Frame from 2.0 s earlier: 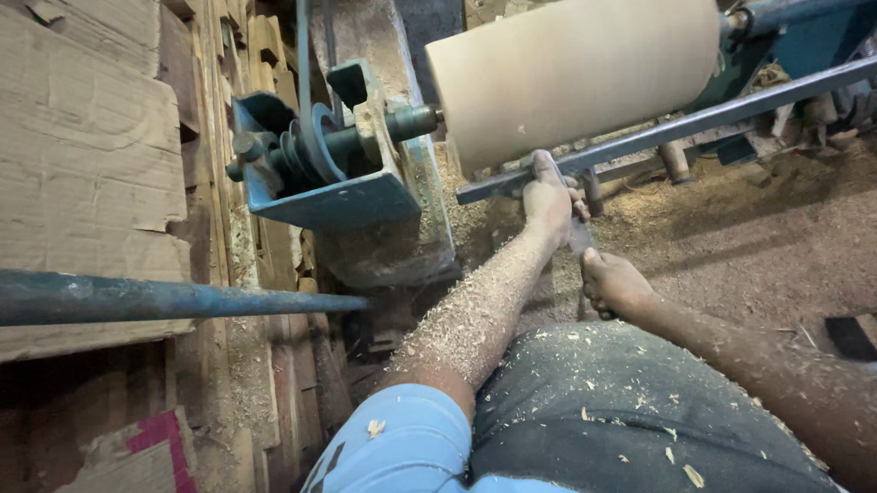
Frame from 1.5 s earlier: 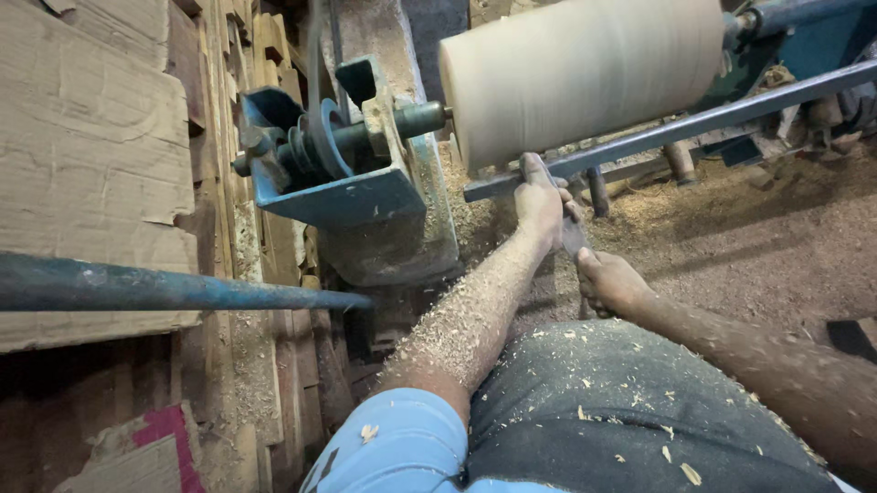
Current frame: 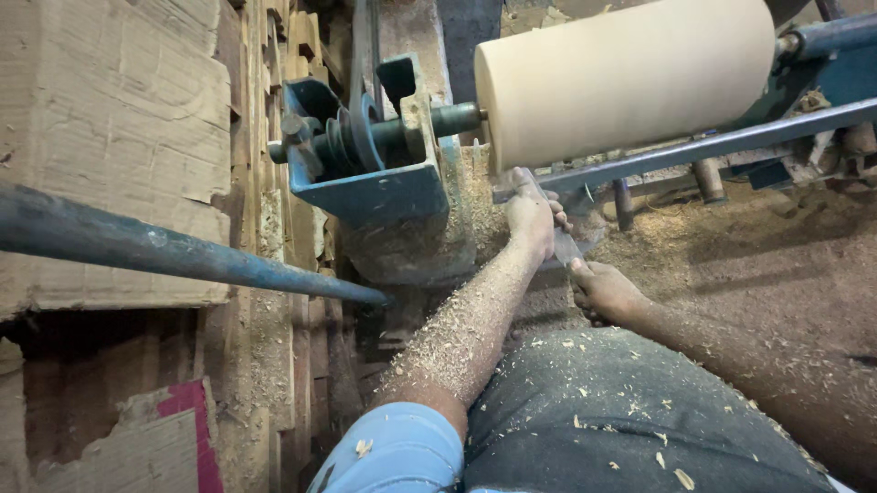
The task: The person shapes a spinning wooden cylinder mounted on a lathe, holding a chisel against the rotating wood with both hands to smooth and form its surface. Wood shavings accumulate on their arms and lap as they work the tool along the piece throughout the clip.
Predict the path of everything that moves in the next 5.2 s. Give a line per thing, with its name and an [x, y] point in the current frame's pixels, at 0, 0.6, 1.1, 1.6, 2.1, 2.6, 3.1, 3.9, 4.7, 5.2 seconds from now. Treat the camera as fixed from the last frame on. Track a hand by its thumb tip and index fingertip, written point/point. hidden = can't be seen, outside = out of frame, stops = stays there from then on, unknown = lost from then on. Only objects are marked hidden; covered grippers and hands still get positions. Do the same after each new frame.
flat steel woodturning chisel: [565, 248] [554, 246] [555, 245] [569, 248] [575, 248] [585, 249] [600, 255] [596, 249] [577, 247] [565, 247]
left hand: [513, 170]/[552, 197] [498, 171]/[536, 196] [499, 172]/[537, 198] [513, 170]/[552, 198] [520, 168]/[560, 197] [539, 167]/[575, 198] [565, 173]/[601, 203] [566, 167]/[596, 200] [539, 168]/[573, 201] [522, 172]/[559, 202]
right hand: [574, 263]/[578, 287] [562, 259]/[566, 283] [564, 259]/[569, 283] [576, 263]/[581, 287] [581, 262]/[585, 287] [592, 265]/[596, 291] [604, 276]/[601, 296] [601, 260]/[595, 282] [581, 254]/[580, 280] [571, 253]/[569, 279]

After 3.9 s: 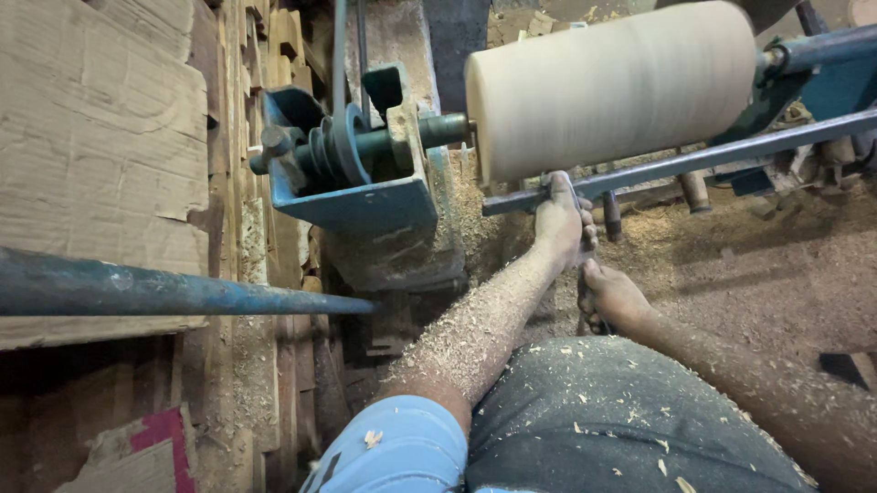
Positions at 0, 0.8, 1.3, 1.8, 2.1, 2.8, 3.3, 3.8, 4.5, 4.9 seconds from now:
flat steel woodturning chisel: [584, 255] [565, 253] [554, 254] [537, 250] [539, 250] [564, 254] [584, 253] [604, 250] [599, 253] [581, 255]
left hand: [555, 173]/[584, 207] [527, 174]/[561, 207] [511, 179]/[547, 209] [486, 180]/[527, 207] [487, 179]/[529, 207] [524, 175]/[557, 210] [552, 171]/[582, 210] [585, 165]/[608, 208] [579, 167]/[603, 211] [557, 171]/[585, 212]
right hand: [589, 266]/[583, 288] [570, 260]/[569, 286] [560, 259]/[557, 285] [545, 257]/[547, 282] [544, 256]/[547, 284] [567, 259]/[564, 286] [585, 263]/[582, 288] [605, 260]/[600, 284] [599, 263]/[595, 288] [586, 264]/[583, 290]

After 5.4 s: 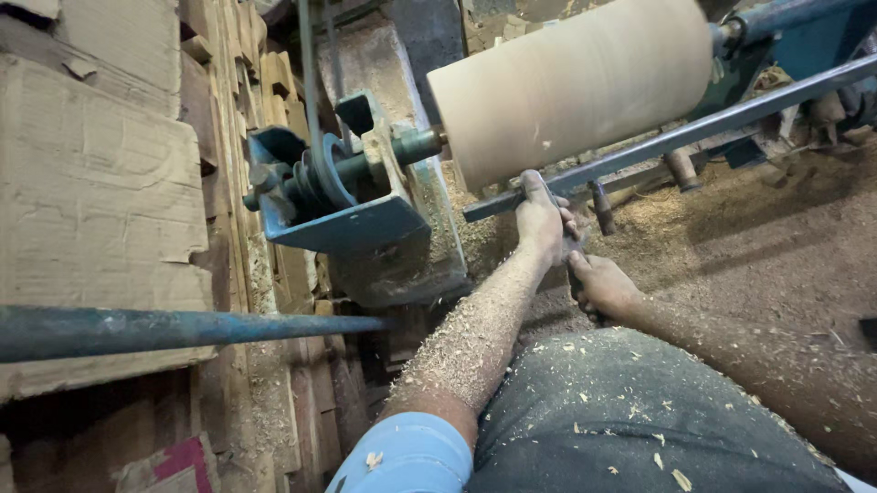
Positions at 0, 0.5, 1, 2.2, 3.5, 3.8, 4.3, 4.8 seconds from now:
flat steel woodturning chisel: [567, 248] [551, 248] [539, 249] [548, 250] [599, 241] [591, 243] [579, 248] [570, 246]
left hand: [525, 173]/[560, 203] [500, 178]/[541, 204] [482, 187]/[526, 209] [493, 184]/[535, 208] [564, 158]/[597, 197] [552, 164]/[586, 199] [539, 170]/[573, 204] [525, 173]/[562, 203]
right hand: [575, 253]/[577, 279] [558, 255]/[561, 280] [545, 254]/[547, 279] [555, 256]/[559, 283] [603, 249]/[600, 275] [595, 254]/[597, 285] [585, 253]/[588, 280] [578, 256]/[581, 282]

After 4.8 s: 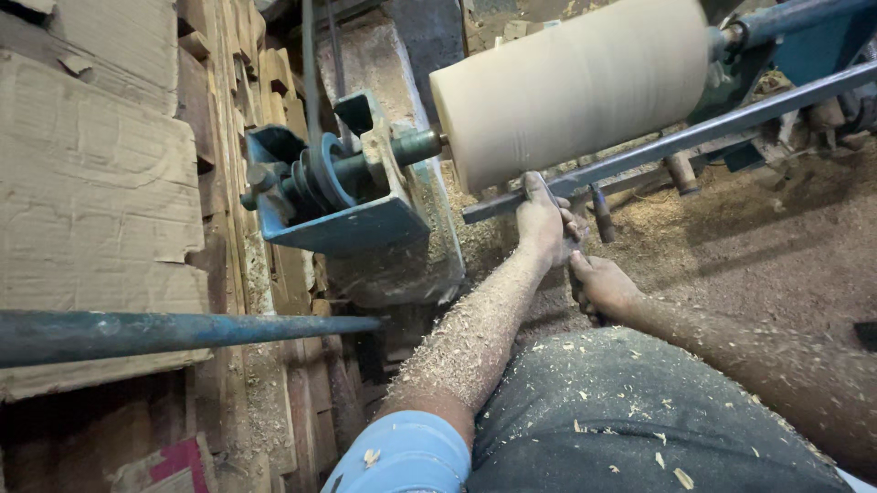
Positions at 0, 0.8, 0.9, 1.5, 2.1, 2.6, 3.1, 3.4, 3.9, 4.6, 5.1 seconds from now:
flat steel woodturning chisel: [569, 248] [550, 250] [548, 250] [537, 250] [529, 249] [540, 249] [552, 247] [558, 247] [571, 245] [595, 244] [601, 241]
left hand: [524, 174]/[561, 204] [500, 181]/[541, 207] [497, 182]/[538, 207] [480, 187]/[524, 210] [469, 187]/[514, 210] [484, 185]/[528, 208] [497, 180]/[539, 206] [506, 179]/[546, 206] [522, 174]/[560, 204] [552, 168]/[586, 202] [568, 160]/[598, 199]
right hand: [576, 257]/[579, 284] [558, 257]/[561, 282] [554, 256]/[557, 281] [544, 255]/[551, 283] [536, 254]/[542, 281] [549, 254]/[555, 280] [562, 254]/[563, 280] [566, 254]/[569, 279] [578, 255]/[581, 280] [598, 251]/[599, 280] [605, 250]/[604, 276]

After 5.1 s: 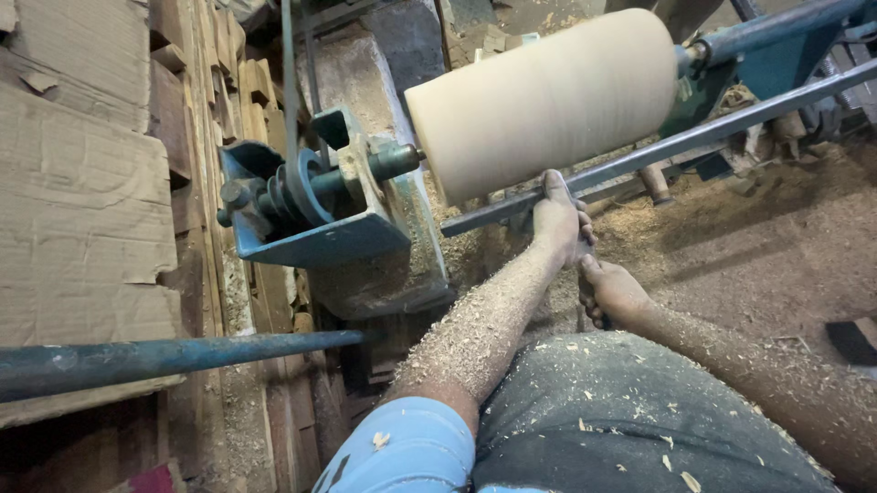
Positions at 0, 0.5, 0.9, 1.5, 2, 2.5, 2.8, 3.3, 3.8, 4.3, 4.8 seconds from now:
flat steel woodturning chisel: [581, 249] [567, 254] [557, 255] [549, 256] [538, 257] [526, 258] [520, 258] [512, 258] [517, 257] [534, 255] [545, 255]
left hand: [547, 171]/[578, 208] [527, 177]/[560, 211] [517, 181]/[550, 212] [503, 185]/[539, 215] [487, 191]/[526, 217] [469, 195]/[513, 218] [463, 197]/[508, 218] [454, 196]/[498, 217] [457, 197]/[501, 218] [477, 192]/[520, 215] [491, 188]/[532, 216]
right hand: [585, 258]/[585, 284] [572, 263]/[574, 292] [564, 264]/[566, 292] [553, 263]/[557, 288] [545, 264]/[547, 290] [532, 264]/[538, 290] [528, 264]/[533, 290] [520, 263]/[525, 286] [523, 263]/[529, 286] [541, 260]/[545, 285] [552, 261]/[555, 285]

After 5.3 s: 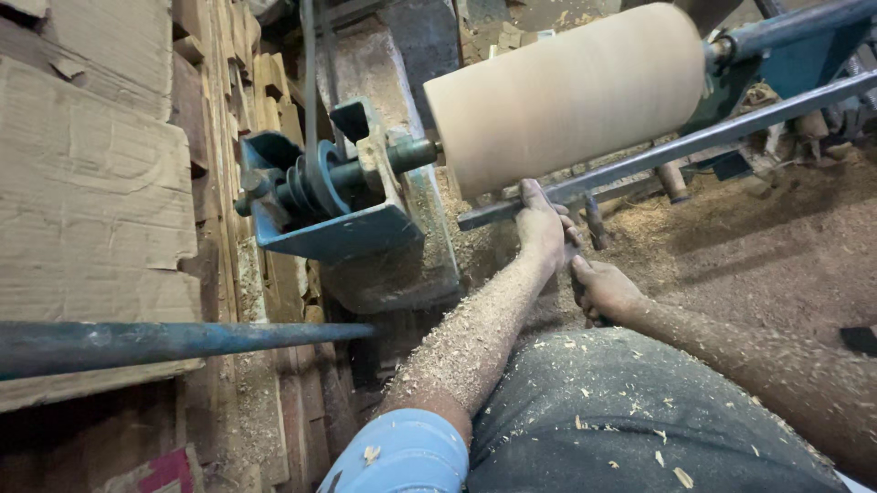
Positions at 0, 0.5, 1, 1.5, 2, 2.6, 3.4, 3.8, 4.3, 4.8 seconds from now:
flat steel woodturning chisel: [571, 252] [585, 250] [603, 247] [588, 251] [576, 252] [561, 254] [542, 256] [533, 255] [527, 255] [526, 254]
left hand: [520, 181]/[559, 211] [542, 173]/[576, 206] [571, 166]/[600, 205] [554, 171]/[583, 207] [538, 176]/[570, 211] [517, 181]/[552, 211] [492, 188]/[532, 215] [477, 193]/[520, 216] [470, 193]/[512, 216] [466, 193]/[512, 216]
right hand: [576, 258]/[577, 282] [590, 261]/[592, 288] [606, 255]/[603, 283] [590, 259]/[591, 287] [582, 261]/[583, 288] [565, 259]/[569, 285] [547, 261]/[550, 285] [541, 261]/[544, 287] [532, 259]/[538, 284] [533, 259]/[539, 285]

